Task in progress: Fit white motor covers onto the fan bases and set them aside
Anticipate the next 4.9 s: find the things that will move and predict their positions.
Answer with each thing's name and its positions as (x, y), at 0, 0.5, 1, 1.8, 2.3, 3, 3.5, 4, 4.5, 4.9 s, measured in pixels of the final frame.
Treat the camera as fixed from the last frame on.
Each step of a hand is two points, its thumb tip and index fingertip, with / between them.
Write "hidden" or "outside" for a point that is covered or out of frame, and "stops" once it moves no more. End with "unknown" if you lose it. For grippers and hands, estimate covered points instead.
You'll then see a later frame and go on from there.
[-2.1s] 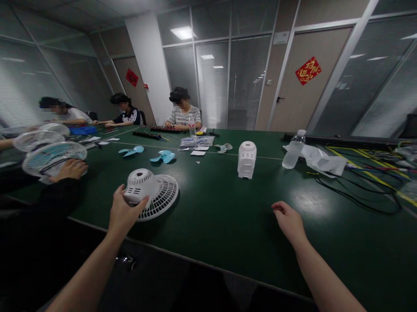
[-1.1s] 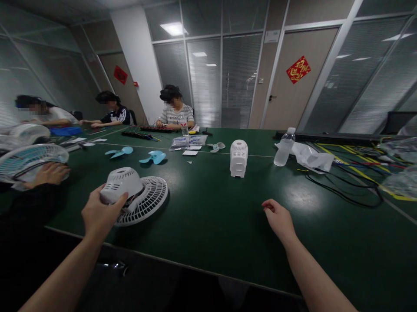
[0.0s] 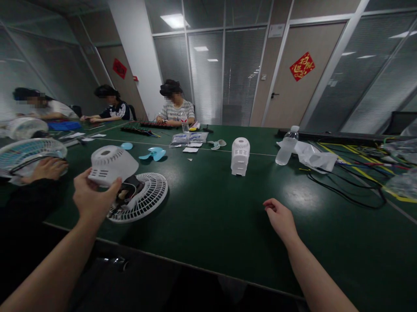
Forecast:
white fan grille base with motor: (139, 196) (139, 196) (139, 196) (139, 196) (137, 196) (140, 196) (209, 209) (240, 218) stops
white vented motor cover: (112, 166) (148, 163) (171, 162) stops
right hand: (269, 208)/(263, 205) (269, 208)/(264, 205) (268, 208)/(263, 205) (269, 208)/(263, 205) (269, 208)/(263, 206) (269, 208)/(263, 205) (265, 205)/(259, 201) (262, 203)/(260, 196) (270, 200)/(267, 196) (269, 199)/(265, 197)

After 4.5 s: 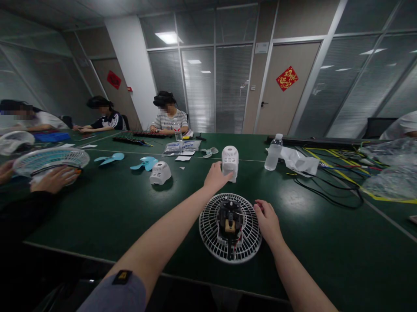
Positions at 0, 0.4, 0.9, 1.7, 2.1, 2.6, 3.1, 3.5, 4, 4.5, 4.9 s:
white fan grille base with motor: (230, 226) (231, 226) (230, 226) (237, 241) (234, 243) (230, 245) (228, 246) (228, 246) (229, 242) stops
white vented motor cover: (230, 159) (230, 158) (228, 154) (228, 211) (231, 212) (230, 213) (229, 213) (230, 212) (232, 209) stops
left hand: (231, 173)/(222, 162) (237, 165)/(224, 158) (235, 162)/(223, 156) (234, 232)/(212, 205) (238, 237)/(217, 207) (228, 247)/(223, 193) (224, 245)/(221, 194) (225, 247)/(221, 195) (225, 239)/(220, 194) (221, 234)/(221, 193) (221, 235)/(225, 193)
right hand: (256, 204)/(254, 201) (256, 204)/(253, 202) (256, 204)/(252, 203) (256, 204)/(253, 202) (249, 222)/(245, 198) (239, 244)/(243, 197) (232, 238)/(243, 197) (233, 237)/(242, 197) (234, 236)/(246, 196) stops

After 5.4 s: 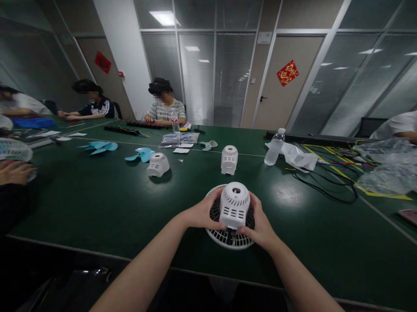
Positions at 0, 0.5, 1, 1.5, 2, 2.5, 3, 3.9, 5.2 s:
white fan grille base with motor: (231, 234) (230, 234) (232, 232) (231, 223) (231, 221) (231, 219) (230, 218) (227, 203) (228, 192)
white vented motor cover: (235, 204) (233, 204) (234, 202) (233, 194) (233, 193) (232, 193) (231, 191) (229, 180) (228, 176)
left hand: (224, 230)/(228, 187) (224, 230)/(227, 186) (228, 230)/(226, 185) (229, 218)/(223, 182) (229, 216)/(223, 181) (229, 215)/(223, 180) (229, 213)/(222, 179) (225, 197)/(219, 174) (233, 197)/(217, 175)
right hand: (238, 229)/(247, 191) (236, 227)/(247, 190) (239, 223)/(248, 188) (234, 213)/(246, 182) (234, 212)/(244, 181) (233, 210)/(245, 181) (233, 209)/(244, 180) (230, 195)/(241, 172) (248, 186)/(246, 180)

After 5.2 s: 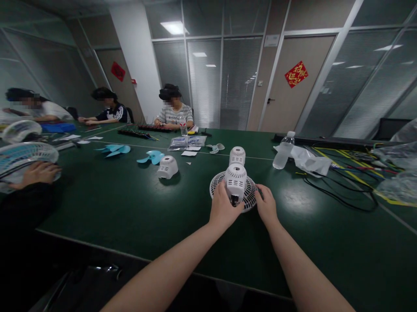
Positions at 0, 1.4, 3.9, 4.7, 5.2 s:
white fan grille base with motor: (236, 196) (238, 203) (126, 208) stops
white vented motor cover: (236, 180) (224, 180) (159, 149) (166, 162) (165, 163)
left hand: (242, 201)/(225, 179) (228, 195)/(212, 179) (166, 156)/(151, 151) (171, 168)/(158, 162) (141, 166)/(135, 158)

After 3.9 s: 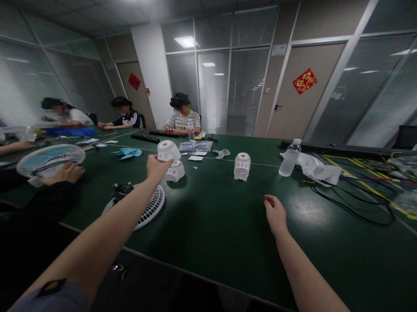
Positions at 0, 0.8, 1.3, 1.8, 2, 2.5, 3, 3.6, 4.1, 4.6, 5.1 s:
white fan grille base with motor: (140, 206) (140, 206) (140, 206) (140, 207) (139, 207) (147, 206) (222, 207) (241, 199) stops
white vented motor cover: (168, 153) (174, 166) stops
left hand: (174, 160)/(161, 155) (178, 172)/(167, 166) (152, 169)/(147, 161) (128, 214)/(118, 201) (131, 215)/(119, 202) (143, 210)/(124, 202) (218, 216)/(207, 195) (244, 207)/(233, 186) (243, 214)/(233, 194) (235, 201)/(233, 193) (243, 173)/(234, 164)

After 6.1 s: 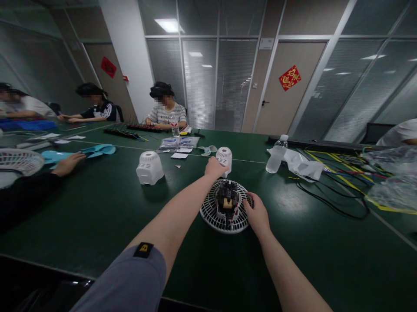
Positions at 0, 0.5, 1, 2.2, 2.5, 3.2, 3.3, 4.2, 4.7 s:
white fan grille base with motor: (226, 205) (227, 205) (229, 211) (224, 219) stops
white vented motor cover: (224, 159) (217, 146) (222, 185) (225, 196) stops
left hand: (227, 168)/(217, 160) (222, 160)/(210, 153) (226, 202)/(211, 185) (224, 219)/(219, 182) (225, 217)/(219, 182) (223, 214)/(217, 181) (223, 214)/(217, 182) (223, 213)/(218, 184) (225, 212)/(220, 185)
right hand: (245, 199)/(246, 191) (245, 198)/(246, 192) (247, 199)/(248, 192) (231, 213)/(242, 187) stops

